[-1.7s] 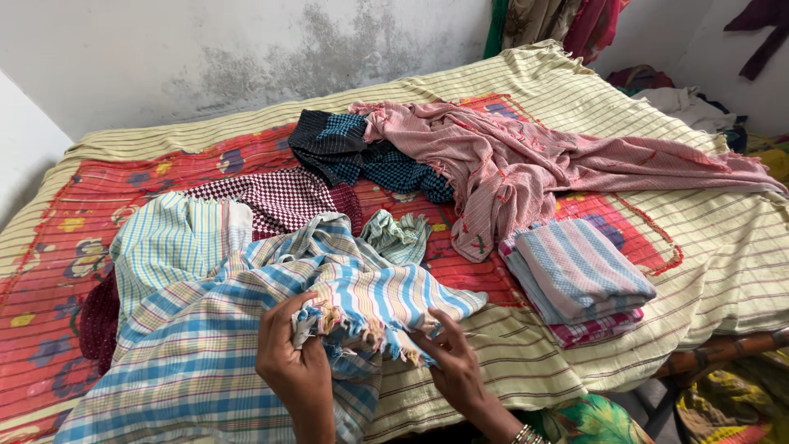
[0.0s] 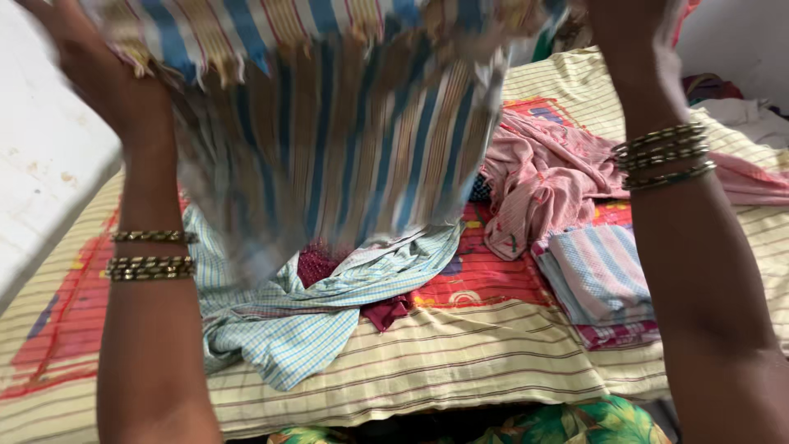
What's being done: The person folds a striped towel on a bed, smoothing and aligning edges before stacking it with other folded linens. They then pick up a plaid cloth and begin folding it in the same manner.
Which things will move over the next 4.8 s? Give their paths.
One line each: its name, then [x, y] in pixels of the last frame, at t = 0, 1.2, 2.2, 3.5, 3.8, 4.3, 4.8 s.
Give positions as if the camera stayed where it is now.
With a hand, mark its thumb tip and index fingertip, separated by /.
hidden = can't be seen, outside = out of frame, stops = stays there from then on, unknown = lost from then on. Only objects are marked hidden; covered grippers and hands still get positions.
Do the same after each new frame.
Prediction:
blue and white plaid fringed towel: [333, 123] [398, 304] [386, 296] [404, 276] [405, 291] [410, 290] [414, 296]
left hand: [136, 55]/[91, 30] [231, 315]/[217, 304] [470, 362]/[474, 351] [472, 400]/[484, 394] [482, 402]/[493, 378] [488, 438]/[500, 406] [484, 432]/[487, 396]
right hand: [558, 68]/[558, 25] [558, 367]/[549, 363] [454, 267]/[454, 253] [519, 178]/[529, 174] [495, 250]/[535, 221] [536, 242]/[559, 222] [569, 271]/[576, 252]

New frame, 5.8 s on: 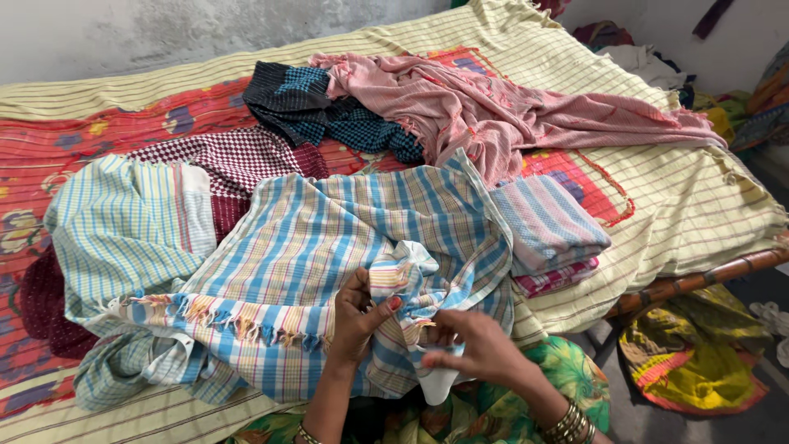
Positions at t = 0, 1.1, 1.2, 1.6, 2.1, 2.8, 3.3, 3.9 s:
blue and white plaid fringed towel: [351, 265] [331, 280] [328, 277] [328, 273] [358, 274] [343, 277] [344, 272] [347, 279]
left hand: [400, 303]/[387, 285] [397, 300]/[363, 244] [396, 298]/[362, 243] [384, 300]/[364, 243] [411, 304]/[408, 287] [390, 284]/[399, 257] [441, 332]/[438, 301] [419, 300]/[418, 289]
right hand: [428, 355]/[441, 339] [419, 354]/[415, 331] [418, 339]/[415, 302] [431, 328]/[434, 318] [522, 319]/[526, 310] [450, 426]/[444, 407] [451, 350]/[451, 332] [453, 348]/[454, 332]

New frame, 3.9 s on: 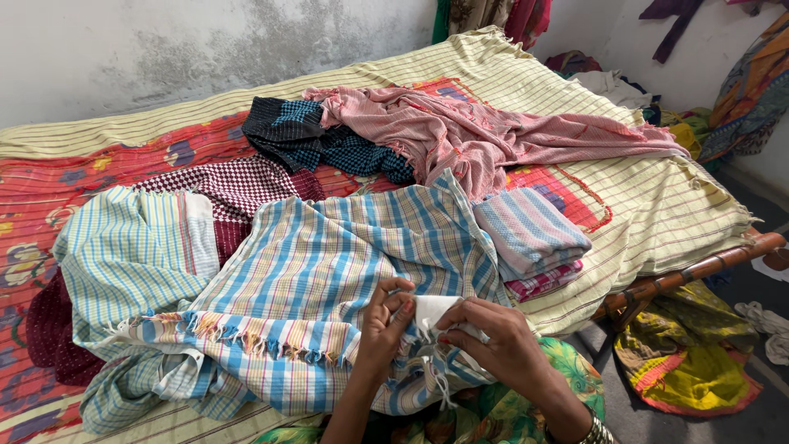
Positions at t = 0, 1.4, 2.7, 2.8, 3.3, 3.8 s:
blue and white plaid fringed towel: [345, 284] [316, 294] [271, 292] [266, 293] [254, 293] [252, 302]
left hand: [412, 302]/[412, 292] [256, 424]/[226, 426] outside [36, 442]/outside outside outside
right hand: [445, 342]/[444, 327] [395, 354]/[400, 338] [307, 309]/[299, 299] [318, 283]/[309, 276] [381, 221]/[374, 212] [370, 269]/[364, 269]

